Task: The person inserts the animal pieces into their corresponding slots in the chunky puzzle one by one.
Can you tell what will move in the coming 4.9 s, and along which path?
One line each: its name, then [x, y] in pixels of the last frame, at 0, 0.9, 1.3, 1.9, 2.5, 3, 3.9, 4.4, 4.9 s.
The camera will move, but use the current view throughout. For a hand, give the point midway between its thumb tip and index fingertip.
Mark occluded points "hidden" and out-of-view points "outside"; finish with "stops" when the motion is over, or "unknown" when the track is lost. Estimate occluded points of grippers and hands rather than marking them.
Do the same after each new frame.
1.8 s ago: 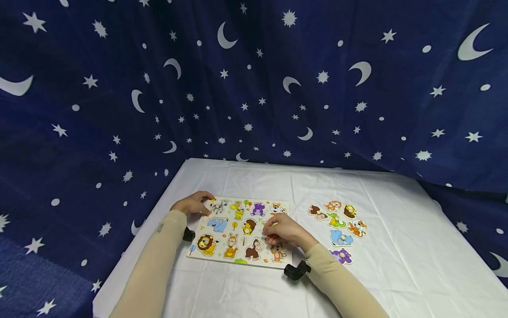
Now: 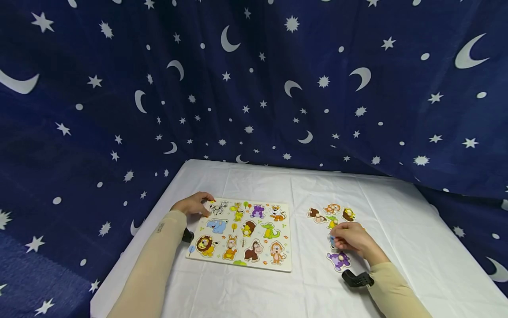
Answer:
blue elephant puzzle piece: [334, 240] [334, 240] [335, 241] [331, 241] [329, 242] [327, 244] [324, 241] [315, 237] [301, 230]
right hand: [338, 237] [345, 244] [344, 245] [340, 243] [338, 242] [333, 243] [330, 241] [321, 238] [305, 230]

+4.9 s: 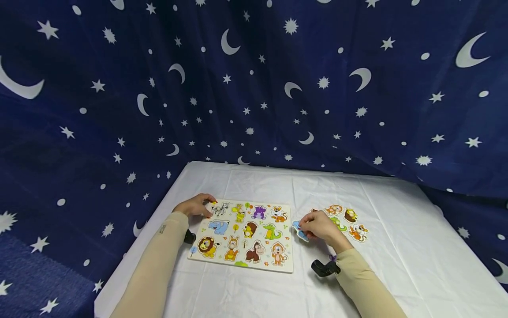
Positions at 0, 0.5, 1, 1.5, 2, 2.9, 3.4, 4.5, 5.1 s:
blue elephant puzzle piece: [302, 231] [277, 225] [261, 222] [248, 222] [236, 222] [220, 225] stops
right hand: [306, 231] [280, 226] [263, 223] [251, 223] [238, 222] [222, 226] [219, 228] [220, 227] [241, 221]

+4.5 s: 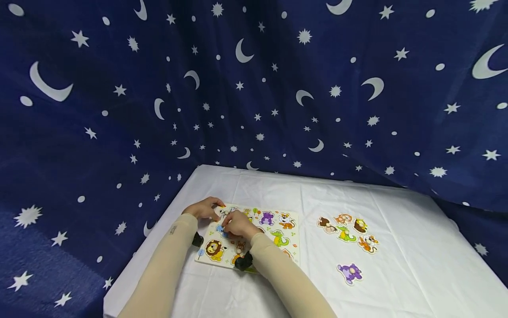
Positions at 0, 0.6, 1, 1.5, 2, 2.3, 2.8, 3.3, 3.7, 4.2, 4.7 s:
purple hippo puzzle piece: [349, 272] [349, 272] [349, 272] [349, 272] [349, 272] [349, 272] [349, 272] [347, 273] [345, 273] [344, 273] [335, 268]
right hand: [228, 231] [249, 226] [272, 222] [295, 219] [322, 229] [332, 240] [351, 264] [356, 276] [356, 277] [354, 276] [346, 270]

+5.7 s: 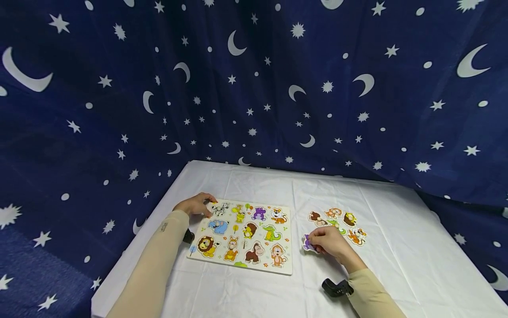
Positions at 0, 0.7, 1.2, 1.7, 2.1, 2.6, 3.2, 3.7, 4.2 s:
purple hippo puzzle piece: [310, 244] [298, 233] [289, 225] [280, 219] [272, 216] [265, 214] [260, 214] stops
right hand: [315, 244] [302, 232] [294, 226] [284, 221] [277, 218] [271, 214] [265, 213] stops

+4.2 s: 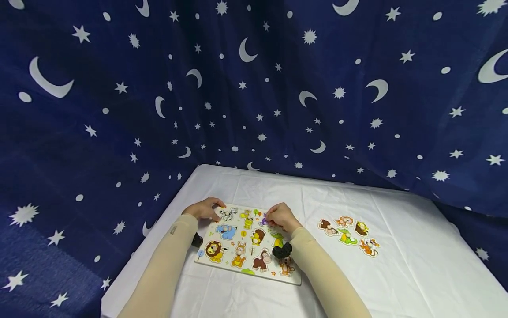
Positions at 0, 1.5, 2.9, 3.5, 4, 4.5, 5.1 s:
brown gorilla puzzle piece: [328, 227] hidden [325, 224] [326, 226] [322, 227] [318, 230] [314, 235]
right hand: [271, 221] [309, 224] [331, 229] [334, 228] [328, 230] [326, 233] [322, 235]

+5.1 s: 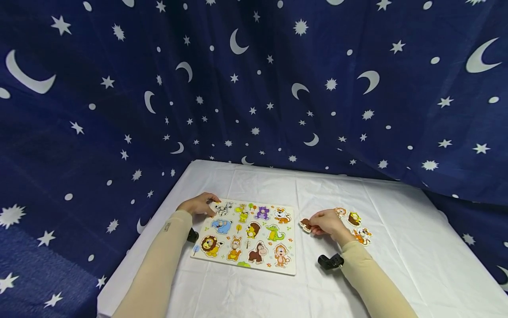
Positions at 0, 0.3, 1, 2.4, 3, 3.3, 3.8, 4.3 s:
brown gorilla puzzle piece: [308, 226] [305, 228] [297, 233] [272, 244] [261, 251] [257, 254] stops
right hand: [316, 226] [313, 228] [304, 232] [279, 243] [268, 251] [263, 254] stops

